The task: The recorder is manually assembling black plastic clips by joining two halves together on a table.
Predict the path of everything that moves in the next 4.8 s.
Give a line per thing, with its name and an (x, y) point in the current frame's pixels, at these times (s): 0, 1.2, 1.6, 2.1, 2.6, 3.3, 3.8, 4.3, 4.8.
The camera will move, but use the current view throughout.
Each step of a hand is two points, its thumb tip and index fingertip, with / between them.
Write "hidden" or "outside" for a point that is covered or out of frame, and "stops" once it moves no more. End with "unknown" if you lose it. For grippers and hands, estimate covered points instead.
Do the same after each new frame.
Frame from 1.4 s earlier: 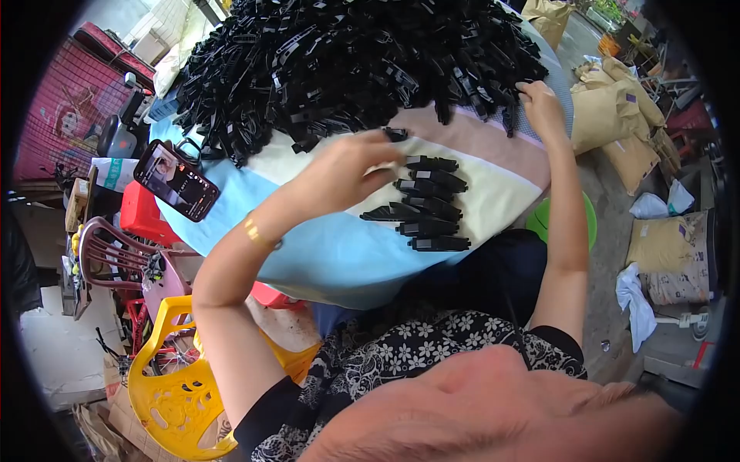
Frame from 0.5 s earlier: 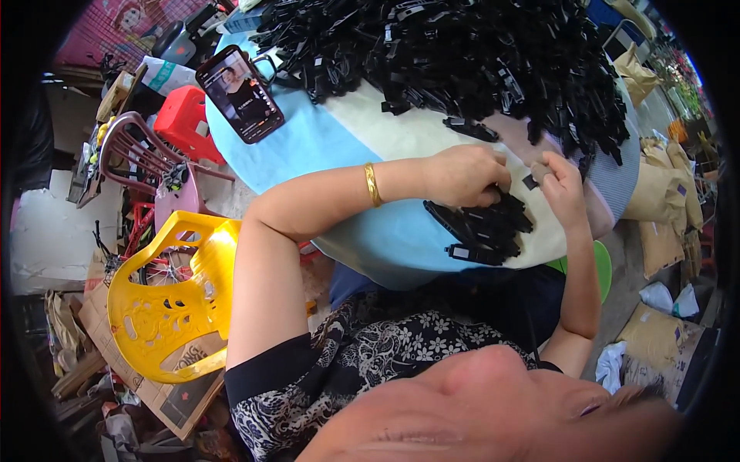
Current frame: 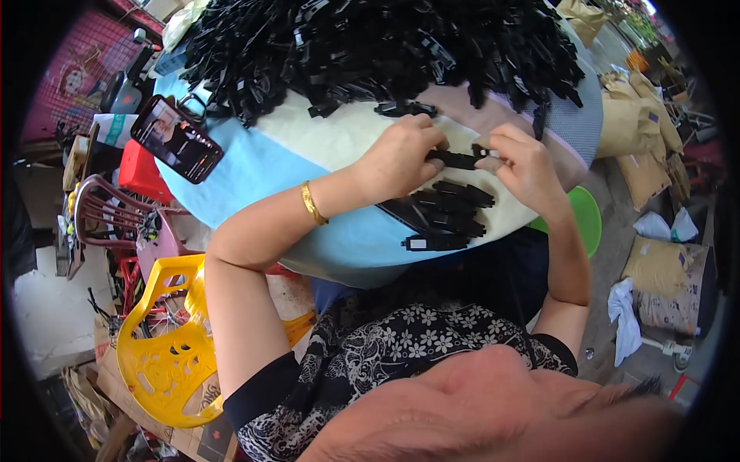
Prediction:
black plastic clip: (453, 159) (465, 179) stops
black plastic clip: hidden (466, 157) (466, 158) (461, 157) (462, 155) (462, 151) (460, 151) (468, 176) (468, 176)
black plastic clip: hidden hidden hidden hidden hidden hidden hidden (393, 91) (433, 130)
small black clip half: hidden hidden (527, 102) (501, 153) (474, 140) (485, 131) (465, 152) hidden hidden
left hand: (437, 165)/(439, 148) (441, 161)/(440, 145) (439, 162)/(439, 145) (436, 160)/(439, 143) (438, 163)/(436, 145) (438, 161)/(434, 143) (436, 159)/(439, 146) (375, 103)/(381, 84) (438, 159)/(428, 138)
right hand: (487, 160)/(489, 146) (519, 96)/(527, 83) (524, 108)/(524, 91) (510, 143)/(498, 131) (478, 144)/(488, 140) (485, 143)/(496, 135) (469, 160)/(473, 148) (411, 101)/(407, 92) (482, 129)/(473, 119)

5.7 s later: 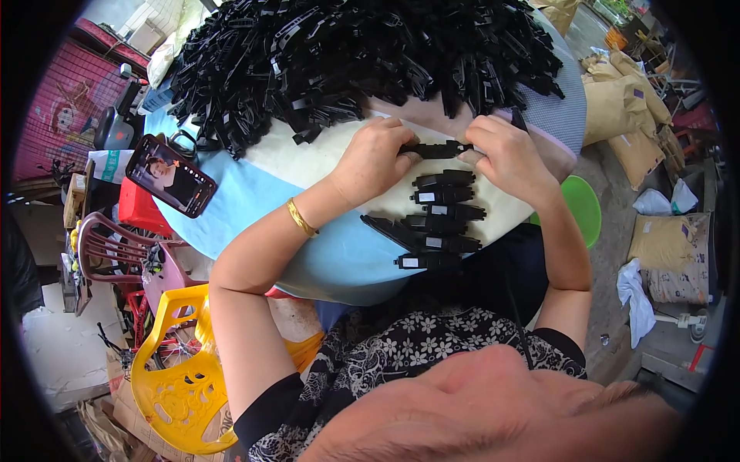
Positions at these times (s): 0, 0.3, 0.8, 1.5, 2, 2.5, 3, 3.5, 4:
black plastic clip: (430, 150) (425, 151) (443, 176) stops
black plastic clip: hidden hidden hidden (418, 139) (400, 143) (430, 145) (444, 163) (444, 170) (444, 170)
small black clip half: (459, 147) (440, 147) hidden hidden hidden hidden hidden hidden hidden
small black clip half: hidden hidden hidden (470, 127) (485, 126) (456, 141) hidden hidden hidden
left hand: (410, 157)/(409, 148) (413, 159)/(410, 145) (337, 121)/(342, 112) (413, 148)/(422, 125) (386, 130)/(399, 117) (416, 152)/(415, 134) (424, 167)/(418, 154) (384, 116)/(386, 98) (410, 156)/(418, 136)
right hand: (471, 153)/(470, 144) (446, 153)/(447, 140) (392, 104)/(392, 103) (482, 136)/(471, 125) (492, 139)/(487, 122) (475, 148)/(463, 135) (462, 147)/(454, 136) (522, 84)/(517, 69) (483, 122)/(479, 107)

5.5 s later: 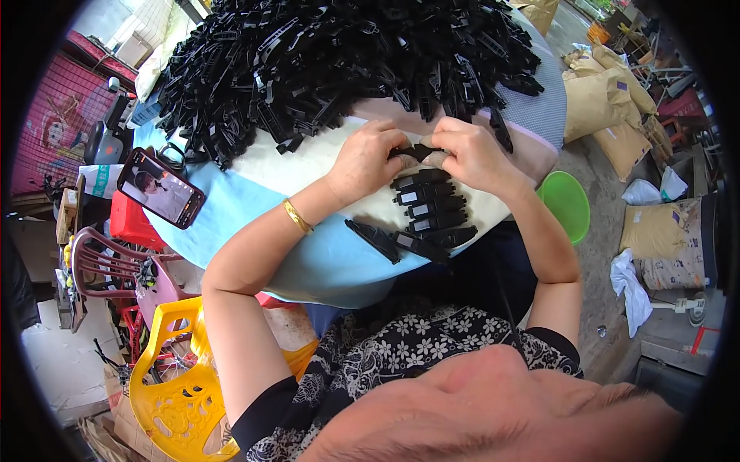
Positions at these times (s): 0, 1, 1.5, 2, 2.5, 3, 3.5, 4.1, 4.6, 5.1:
black plastic clip: (414, 152) (430, 205) stops
black plastic clip: hidden hidden (422, 143) (417, 141) (420, 142) (439, 190) stops
black plastic clip: hidden hidden hidden hidden hidden hidden (408, 126) (426, 150) (424, 149) (427, 157)
small black clip half: hidden (461, 131) (467, 128) (445, 138) (434, 142) hidden hidden hidden hidden hidden
small black clip half: hidden hidden hidden hidden hidden hidden hidden (458, 109) (456, 147) (443, 154)
black plastic clip: (501, 129) (501, 129) (501, 129) (501, 129) (501, 129) (474, 135) hidden hidden hidden hidden
left hand: (401, 164)/(398, 152) (422, 123)/(436, 109) (402, 150)/(400, 133) (404, 148)/(401, 135) (406, 151)/(407, 137) (413, 192)/(420, 175) (423, 162)/(417, 146) (411, 157)/(414, 142) (411, 157)/(408, 142) (417, 173)/(411, 160)
right hand: (439, 153)/(430, 143) (468, 136)/(468, 124) (477, 141)/(469, 125) (455, 149)/(457, 134) (439, 152)/(439, 139) (487, 153)/(488, 144) (487, 87)/(486, 80) (462, 121)/(452, 96) (464, 158)/(461, 143) (445, 166)/(439, 152)

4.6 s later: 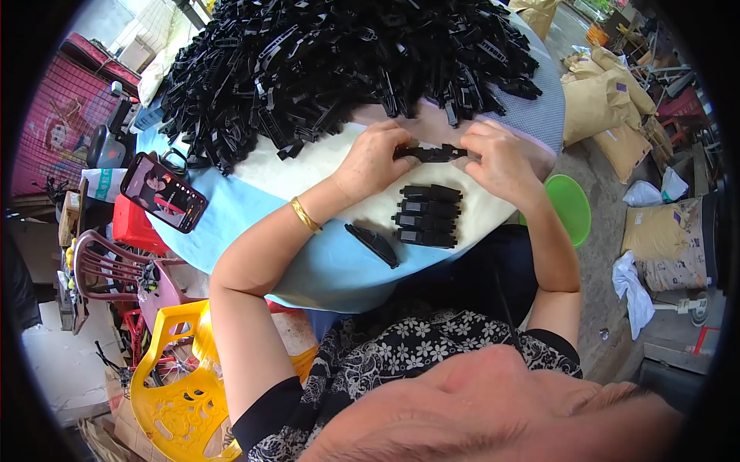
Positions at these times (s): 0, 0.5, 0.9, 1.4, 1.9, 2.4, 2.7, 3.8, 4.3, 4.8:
black plastic clip: (422, 154) (425, 161) (420, 197) stops
black plastic clip: hidden hidden hidden hidden (415, 126) (416, 165) (425, 157) (429, 177) stops
black plastic clip: hidden hidden hidden hidden hidden hidden hidden (393, 142) (421, 142) (418, 139)
small black clip half: hidden hidden hidden (433, 133) (443, 170) (455, 158) (450, 158) hidden hidden hidden
left hand: (409, 162)/(407, 146) (416, 177)/(410, 165) (404, 134)/(409, 103) (405, 156)/(413, 137) (398, 160)/(414, 139) (396, 158)/(420, 148) (411, 163)/(416, 147) (371, 143)/(388, 129) (409, 144)/(410, 132) (404, 151)/(410, 134)
right hand: (463, 162)/(459, 147) (443, 171)/(438, 156) (479, 77)/(478, 70) (443, 145)/(433, 118) (455, 175)/(453, 161) (458, 174)/(466, 160) (455, 169)/(458, 154) (438, 73)/(444, 65) (445, 118)/(431, 103) (429, 147)/(429, 132)

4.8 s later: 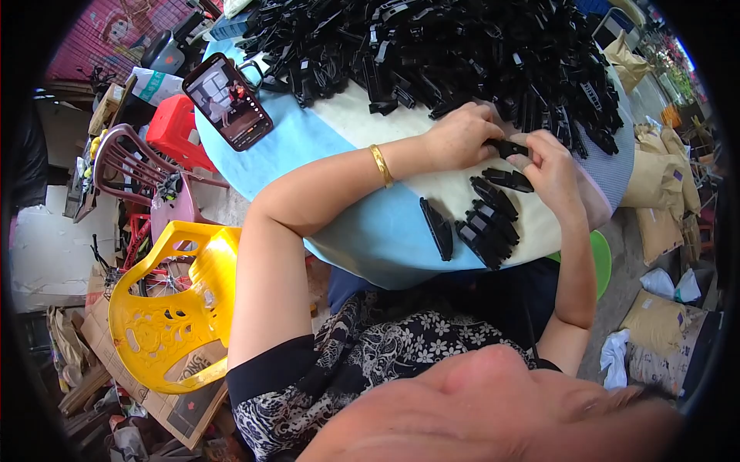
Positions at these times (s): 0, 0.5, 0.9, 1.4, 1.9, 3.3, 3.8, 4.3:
black plastic clip: (504, 147) (500, 145) (526, 228) stops
black plastic clip: hidden hidden hidden (494, 133) (489, 138) (489, 200) stops
small black clip half: hidden hidden hidden (519, 142) (521, 166) hidden hidden hidden
left hand: (487, 153)/(498, 139) (484, 147)/(489, 136) (473, 121)/(459, 106) (465, 135)/(475, 114) (474, 137)/(487, 118) (496, 170)/(494, 156) (480, 139)/(504, 112) (493, 150)/(515, 148)
right hand: (512, 159)/(517, 145) (508, 156)/(513, 142) (506, 136)/(512, 129) (513, 147)/(513, 129) (522, 177)/(522, 157) (567, 115)/(571, 111) (508, 88)/(517, 79) (566, 67)/(580, 57)

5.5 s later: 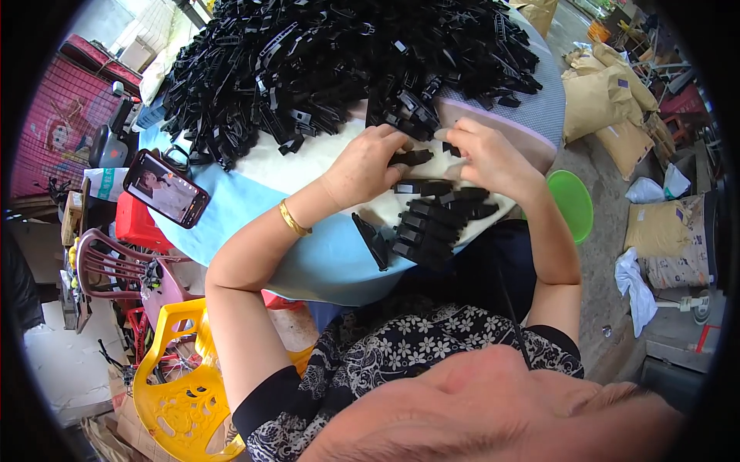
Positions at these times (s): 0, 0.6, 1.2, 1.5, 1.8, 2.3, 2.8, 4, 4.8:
black plastic clip: (410, 157) (380, 157) (397, 161) (406, 162) (427, 180) (423, 186) stops
black plastic clip: hidden hidden hidden hidden hidden (410, 140) (399, 146) (421, 159) (429, 192)
small black clip half: (451, 149) (433, 164) (442, 157) (429, 158) hidden hidden hidden hidden hidden
small black clip half: hidden (460, 123) (460, 123) (460, 123) (460, 123) (458, 134) (444, 143) (437, 157) hidden
left hand: (401, 168)/(408, 146) (391, 150)/(402, 136) (398, 163)/(397, 147) (401, 167)/(400, 154) (411, 173)/(405, 157) (394, 148)/(394, 132) (400, 159)/(411, 134) (409, 168)/(407, 155) (384, 127)/(389, 116)
right hand: (457, 162)/(441, 141) (453, 171)/(442, 161) (450, 164)/(448, 152) (442, 162)/(434, 153) (446, 158)/(440, 148) (462, 130)/(465, 119) (447, 151)/(440, 129) (446, 163)/(442, 151) (400, 143)/(404, 133)

